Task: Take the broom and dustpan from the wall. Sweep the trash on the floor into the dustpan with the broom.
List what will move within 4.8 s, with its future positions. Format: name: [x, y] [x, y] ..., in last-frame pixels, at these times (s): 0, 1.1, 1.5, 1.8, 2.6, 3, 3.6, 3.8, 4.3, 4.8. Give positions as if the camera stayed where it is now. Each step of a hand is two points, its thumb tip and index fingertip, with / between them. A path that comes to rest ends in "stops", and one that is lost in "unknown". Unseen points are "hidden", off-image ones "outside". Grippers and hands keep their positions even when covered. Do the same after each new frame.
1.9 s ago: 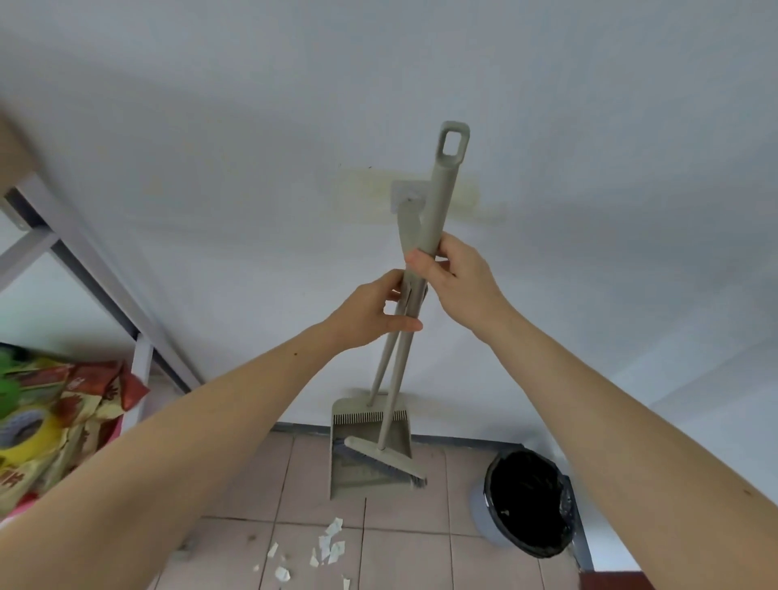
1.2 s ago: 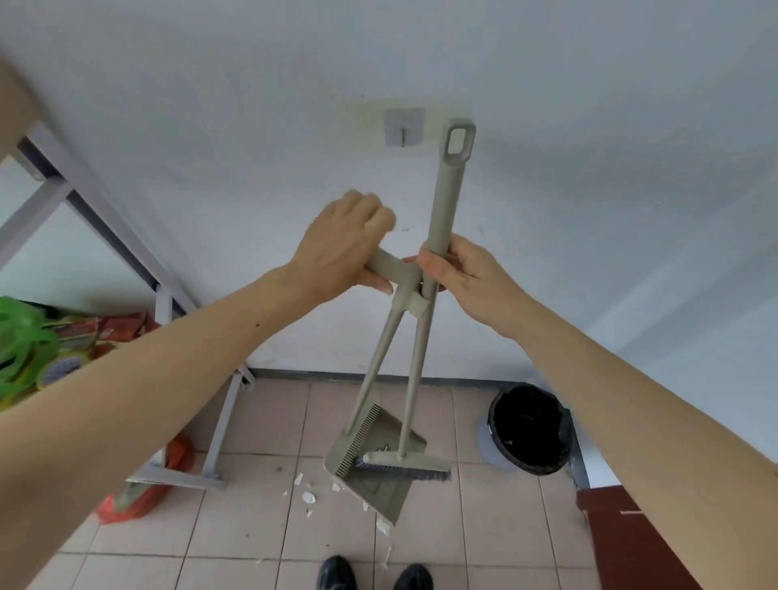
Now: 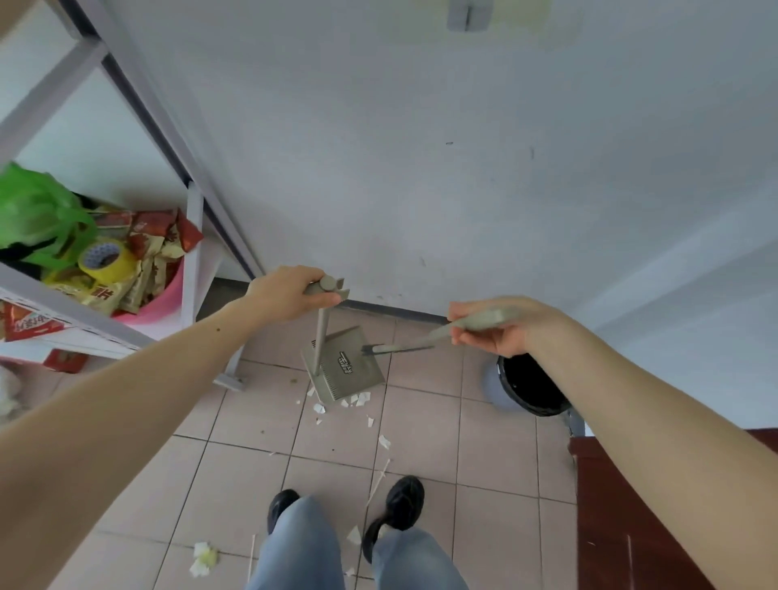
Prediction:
grey-green broom: [428, 338] [385, 412] [375, 453] [338, 508] [312, 447] [267, 509] [241, 531] [259, 526] [234, 586] outside
grey-green long-handled dustpan: [343, 364] [252, 458] [253, 491] [246, 497] [186, 523] [156, 522] [92, 558] [74, 581] outside outside
bunch of paper scraps: [354, 400] [354, 400] [354, 400] [291, 461] [232, 489] [216, 485] [181, 503] [163, 522] [154, 545] [183, 535]
left hand: [340, 295]/[320, 298] [214, 418]/[200, 421] [216, 454]/[197, 451] [213, 462]/[192, 459] [105, 507]/[86, 514] [92, 495]/[75, 500] [8, 538]/outside outside outside outside
right hand: [445, 314]/[450, 324] [391, 456]/[389, 460] [377, 496]/[375, 509] [355, 565]/[356, 566] [308, 493]/[308, 495] [257, 567]/[267, 565] outside outside outside outside

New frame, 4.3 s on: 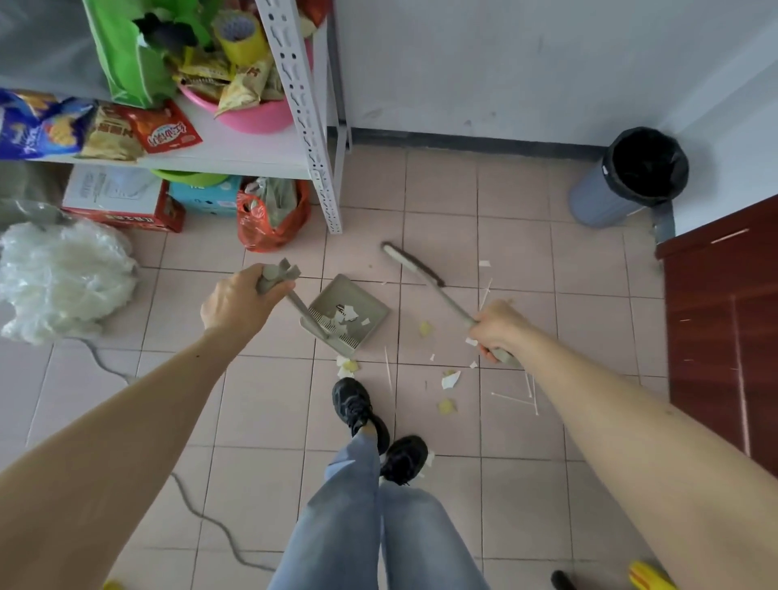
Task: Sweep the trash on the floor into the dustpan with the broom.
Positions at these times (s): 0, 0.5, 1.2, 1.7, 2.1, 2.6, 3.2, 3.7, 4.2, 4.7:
grey-green broom: [453, 305] [496, 297] [566, 312] [590, 325] [634, 370] [552, 380] [613, 464] [571, 474] [503, 491] [498, 502]
grey-green long-handled dustpan: [345, 314] [376, 306] [468, 297] [505, 298] [522, 323] [503, 324] [510, 357] [473, 396] [460, 425] [419, 433]
bunch of paper scraps: [344, 316] [371, 306] [448, 304] [474, 300] [491, 323] [483, 328] [490, 350] [455, 381] [452, 403] [421, 399]
left hand: [291, 278]/[273, 285] [343, 269]/[325, 272] [449, 253]/[430, 251] [486, 260]/[464, 257] [506, 275]/[486, 269] [500, 273]/[481, 266] [513, 301]/[497, 289] [480, 335]/[460, 321] [470, 368]/[453, 353] [413, 364]/[394, 352]
right hand: [478, 335]/[476, 337] [549, 328]/[538, 326] [590, 355]/[589, 362] [659, 383]/[640, 376] [653, 420]/[646, 422] [584, 442]/[569, 438] [595, 510]/[587, 512] [558, 524]/[551, 521] [521, 569]/[512, 554] [512, 579]/[507, 572]

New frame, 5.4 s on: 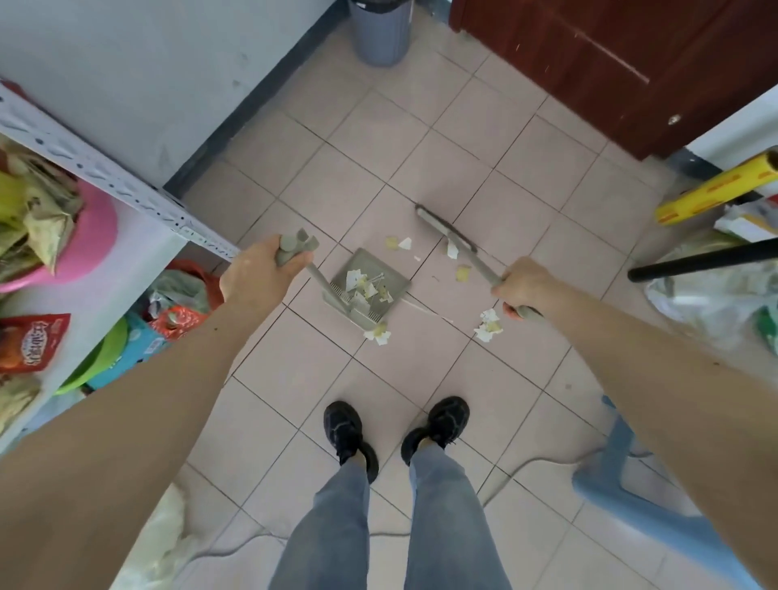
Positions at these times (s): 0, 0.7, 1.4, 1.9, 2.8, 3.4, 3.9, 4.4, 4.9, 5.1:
grey-green broom: [477, 262] [426, 299] [489, 362] [454, 393] [541, 431] [502, 444] [475, 407] [434, 443] [350, 443] [343, 408]
grey-green long-handled dustpan: [366, 288] [335, 308] [342, 392] [369, 396] [415, 426] [417, 429] [351, 455] [281, 496] [273, 477] [251, 468]
bunch of paper scraps: [363, 288] [333, 306] [342, 391] [368, 396] [414, 426] [418, 427] [350, 455] [278, 495] [272, 476] [250, 465]
left hand: [310, 248]/[287, 252] [292, 261]/[272, 262] [298, 345]/[275, 349] [323, 353]/[305, 347] [384, 389]/[361, 382] [379, 387]/[361, 376] [284, 423]/[262, 422] [207, 466]/[180, 479] [207, 443]/[193, 441] [175, 445]/[155, 455]
right hand: [504, 295]/[504, 295] [481, 327]/[479, 332] [520, 402]/[518, 406] [511, 428]/[511, 414] [571, 472]/[570, 475] [559, 486]/[552, 471] [518, 443]/[516, 449] [464, 472]/[461, 477] [388, 460]/[396, 452] [387, 430]/[384, 429]

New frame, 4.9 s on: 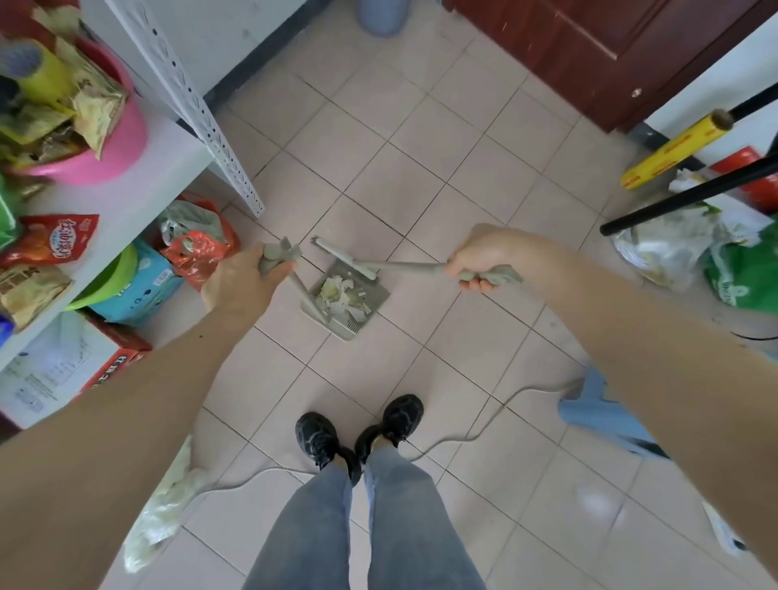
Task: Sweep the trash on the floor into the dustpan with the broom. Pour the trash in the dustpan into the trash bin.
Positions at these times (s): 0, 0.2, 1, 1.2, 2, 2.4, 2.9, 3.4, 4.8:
grey-green broom: [413, 266] [406, 239] [356, 256] [369, 246] [471, 66] outside outside outside outside
grey-green long-handled dustpan: [345, 299] [327, 289] [289, 277] [297, 269] [358, 86] outside outside outside outside
bunch of paper scraps: [344, 298] [326, 287] [291, 277] [296, 269] [358, 84] outside outside outside outside
left hand: [293, 259]/[274, 265] [264, 259]/[243, 271] [239, 245]/[214, 263] [243, 235]/[220, 246] outside outside outside outside outside
right hand: [449, 272]/[452, 273] [444, 255]/[442, 253] [402, 255]/[404, 260] [414, 248]/[420, 252] [533, 71]/[538, 91] outside outside outside outside

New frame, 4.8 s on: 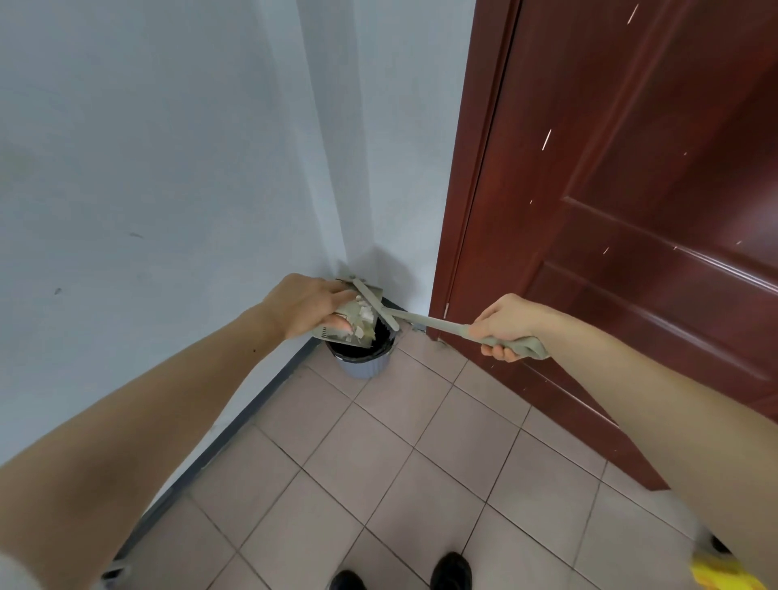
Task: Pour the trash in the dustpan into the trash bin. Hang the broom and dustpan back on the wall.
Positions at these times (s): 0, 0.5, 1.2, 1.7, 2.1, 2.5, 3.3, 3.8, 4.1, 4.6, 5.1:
grey-green broom: [438, 324] [449, 331] [453, 343] [445, 343] [351, 331] [251, 395] [41, 353] outside outside outside outside
grey-green long-handled dustpan: [349, 319] [350, 327] [340, 337] [336, 347] [320, 433] [306, 581] [100, 552] outside outside [42, 367] [39, 379]
bunch of paper scraps: [360, 319] [360, 333] [359, 346] stops
left hand: [358, 317]/[353, 288] [364, 317]/[345, 299] [368, 318]/[357, 288] [343, 290]/[319, 259] [288, 242]/[267, 215] [266, 340]/[202, 302] [55, 281]/outside outside outside outside outside
right hand: [469, 335]/[471, 342] [480, 341]/[480, 346] [485, 351]/[482, 351] [474, 339]/[469, 339] [340, 149]/[344, 231] [168, 252]/[194, 256] [100, 250]/[109, 249] [15, 349]/outside [14, 343]/[16, 316] [26, 331]/[40, 306] [31, 340]/[60, 315]

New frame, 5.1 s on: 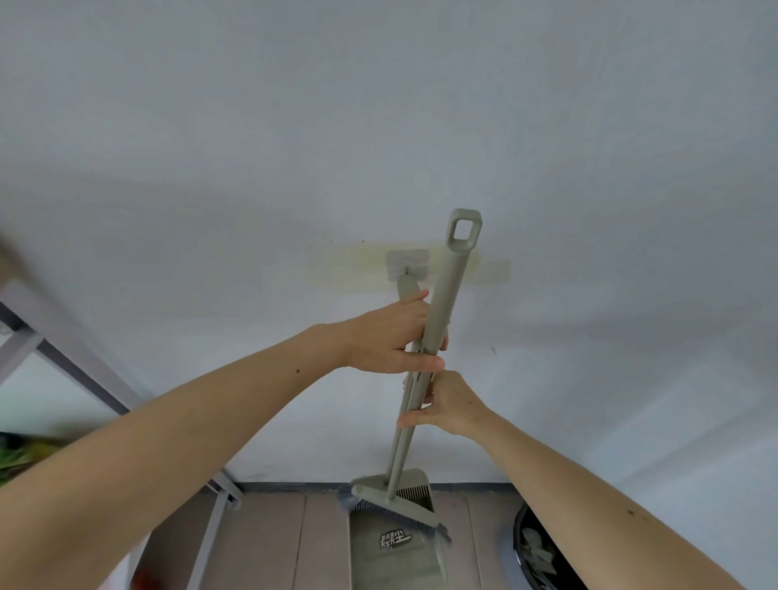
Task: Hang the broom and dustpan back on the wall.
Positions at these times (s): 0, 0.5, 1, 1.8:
grey-green broom: [424, 367] [417, 371] [411, 371] [406, 375]
grey-green long-handled dustpan: [395, 530] [386, 499] stops
left hand: [446, 356]/[434, 350] [436, 365]/[428, 355] [426, 372]/[431, 332] [331, 412]/[317, 337]
right hand: [390, 426]/[408, 394] [390, 422]/[399, 386] [389, 416]/[395, 377] [499, 524]/[503, 483]

